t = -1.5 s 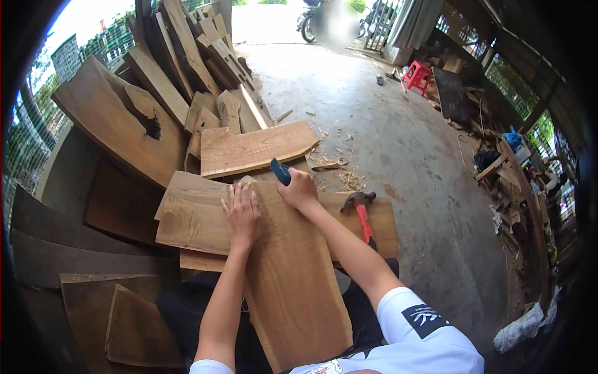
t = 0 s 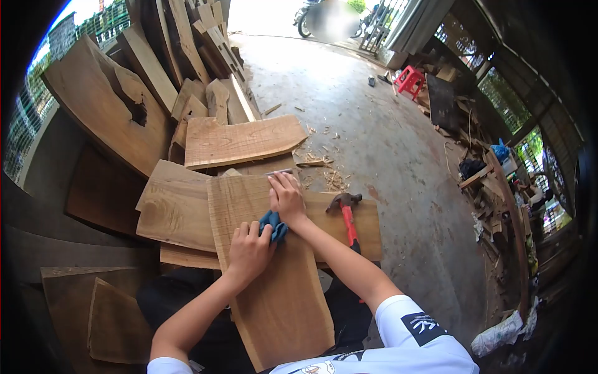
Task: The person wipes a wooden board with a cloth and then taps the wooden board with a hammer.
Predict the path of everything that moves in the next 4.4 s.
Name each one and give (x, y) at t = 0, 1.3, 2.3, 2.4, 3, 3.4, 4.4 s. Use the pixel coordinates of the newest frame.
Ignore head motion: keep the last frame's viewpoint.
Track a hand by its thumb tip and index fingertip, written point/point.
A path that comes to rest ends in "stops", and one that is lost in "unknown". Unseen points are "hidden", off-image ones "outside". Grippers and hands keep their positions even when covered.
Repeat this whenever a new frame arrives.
blue cloth: (273, 224) (256, 190) (255, 202) (235, 174) (251, 190) (249, 190) (284, 247)
left hand: (269, 237)/(265, 224) (254, 201)/(246, 191) (248, 207)/(242, 197) (236, 185)/(228, 177) (246, 201)/(240, 193) (248, 203)/(241, 194) (273, 257)/(272, 249)

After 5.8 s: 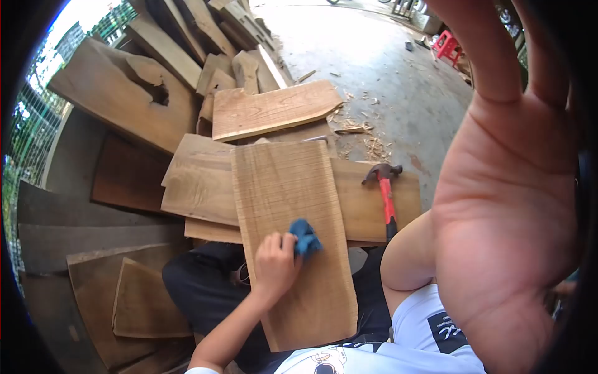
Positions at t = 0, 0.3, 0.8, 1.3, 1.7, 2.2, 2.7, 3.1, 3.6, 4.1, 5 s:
blue cloth: (304, 238) (272, 219) (297, 242) (318, 257) (287, 221) (270, 210) (278, 208) (269, 226) (264, 200) (290, 226) (311, 231)
left hand: (298, 253)/(294, 244) (277, 236)/(270, 229) (292, 258)/(287, 251) (309, 269)/(306, 261) (287, 236)/(279, 227) (273, 223)/(263, 217) (283, 227)/(274, 215) (274, 242)/(265, 237) (267, 217)/(261, 208) (286, 243)/(281, 232) (307, 244)/(299, 237)

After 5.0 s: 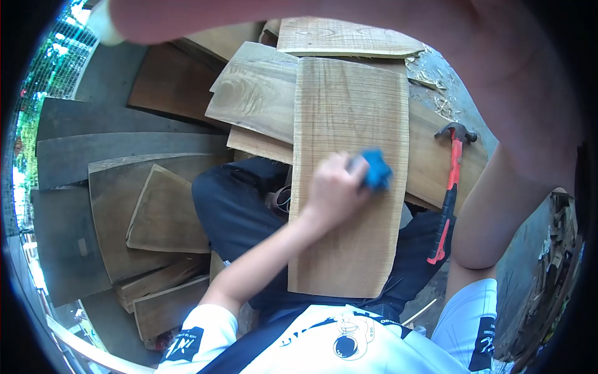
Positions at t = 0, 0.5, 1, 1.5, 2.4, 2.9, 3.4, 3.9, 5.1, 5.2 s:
blue cloth: (374, 169) (387, 179) (383, 190) (371, 161) (352, 121) (344, 83) (351, 107) (361, 127) (369, 146) (347, 103)
left hand: (365, 183)/(359, 172) (371, 183)/(369, 169) (367, 193)/(367, 177) (358, 165)/(356, 146) (341, 124)/(333, 111) (346, 99)/(335, 90) (348, 121)/(337, 111) (354, 141)/(345, 129) (356, 153)/(351, 136) (347, 120)/(338, 107)
right hand: (520, 104)/(509, 81) (502, 128)/(490, 108) (386, 49)/(370, 44) (374, 74)/(369, 72) (370, 84)/(366, 80) (375, 88)/(368, 82) (369, 85)/(367, 82) stops

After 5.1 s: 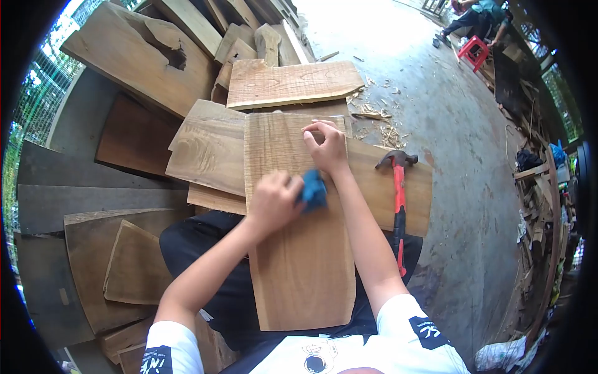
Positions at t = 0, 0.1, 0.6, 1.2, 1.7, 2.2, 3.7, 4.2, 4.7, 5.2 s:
blue cloth: (312, 190) (289, 154) (283, 157) (308, 189) (305, 180) (282, 152) (307, 261) (309, 229) (288, 194) (268, 176)
left hand: (301, 197)/(295, 183) (291, 169)/(281, 159) (285, 175)/(275, 164) (301, 203)/(294, 190) (294, 186)/(287, 173) (278, 164)/(271, 153) (289, 259)/(284, 252) (295, 233)/(289, 224) (281, 207)/(276, 195) (276, 195)/(269, 186)

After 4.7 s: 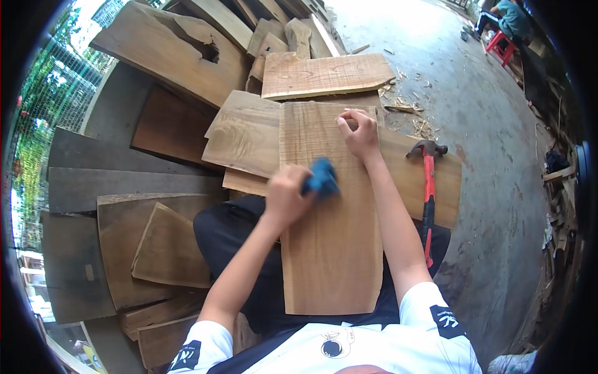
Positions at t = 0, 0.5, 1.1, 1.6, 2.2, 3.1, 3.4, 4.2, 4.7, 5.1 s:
blue cloth: (321, 179) (303, 161) (312, 204) (361, 138) (298, 193) (452, 195) (454, 200) (472, 235) (452, 257) (469, 217)
long wooden board with pale edges: (330, 208) (330, 208) (330, 208) (330, 208) (330, 208) (331, 207) (330, 212) (335, 152) (333, 158) (327, 161)
claw hammer with red and black handle: (430, 194) (430, 194) (430, 194) (430, 194) (430, 194) (430, 194) (430, 194) (503, 214) (488, 202) (536, 170)
left hand: (314, 190)/(310, 179) (309, 179)/(303, 170) (308, 173)/(322, 145) (301, 114)/(294, 98) (296, 113)/(296, 99) (297, 245)/(298, 236) (303, 231)/(304, 226) (296, 214)/(300, 166) (310, 126)/(300, 106) (305, 136)/(288, 115)
right hand: (340, 119)/(342, 120) (341, 117)/(343, 117) (301, 230)/(316, 213) (347, 153)/(346, 135) (298, 192)/(298, 177) (443, 207)/(461, 186) (433, 218)/(455, 197) (492, 234)/(486, 237) (494, 246)/(479, 239) (503, 227)/(488, 208)

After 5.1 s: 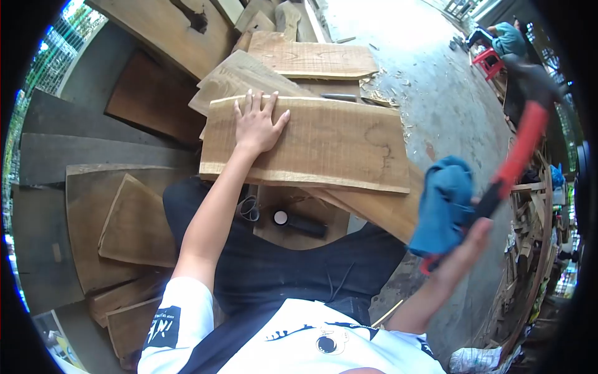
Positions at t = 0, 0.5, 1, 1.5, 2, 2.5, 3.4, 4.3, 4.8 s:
blue cloth: (443, 206) (407, 212) (364, 249) (334, 268) (327, 266) (280, 245) (400, 187) (390, 199) (390, 202)
claw hammer with red and black handle: (509, 173) (476, 165) (416, 203) (379, 226) (373, 221) (337, 205) (320, 186) (332, 158) (320, 183)
left hand: (287, 115)/(272, 93) (287, 113)/(273, 92) (285, 113)/(271, 94) (283, 111)/(271, 94) (282, 119)/(276, 103) (326, 251)/(321, 225) (313, 228)/(307, 228) (327, 182)/(315, 200) (312, 213)/(304, 224)
right hand: (476, 218)/(460, 200) (460, 211)/(437, 201) (415, 238)/(397, 239) (376, 249)/(363, 255) (374, 243)/(360, 248) (329, 227)/(319, 230) (405, 141)/(416, 147) (405, 155)/(407, 156) (404, 157)/(406, 158)

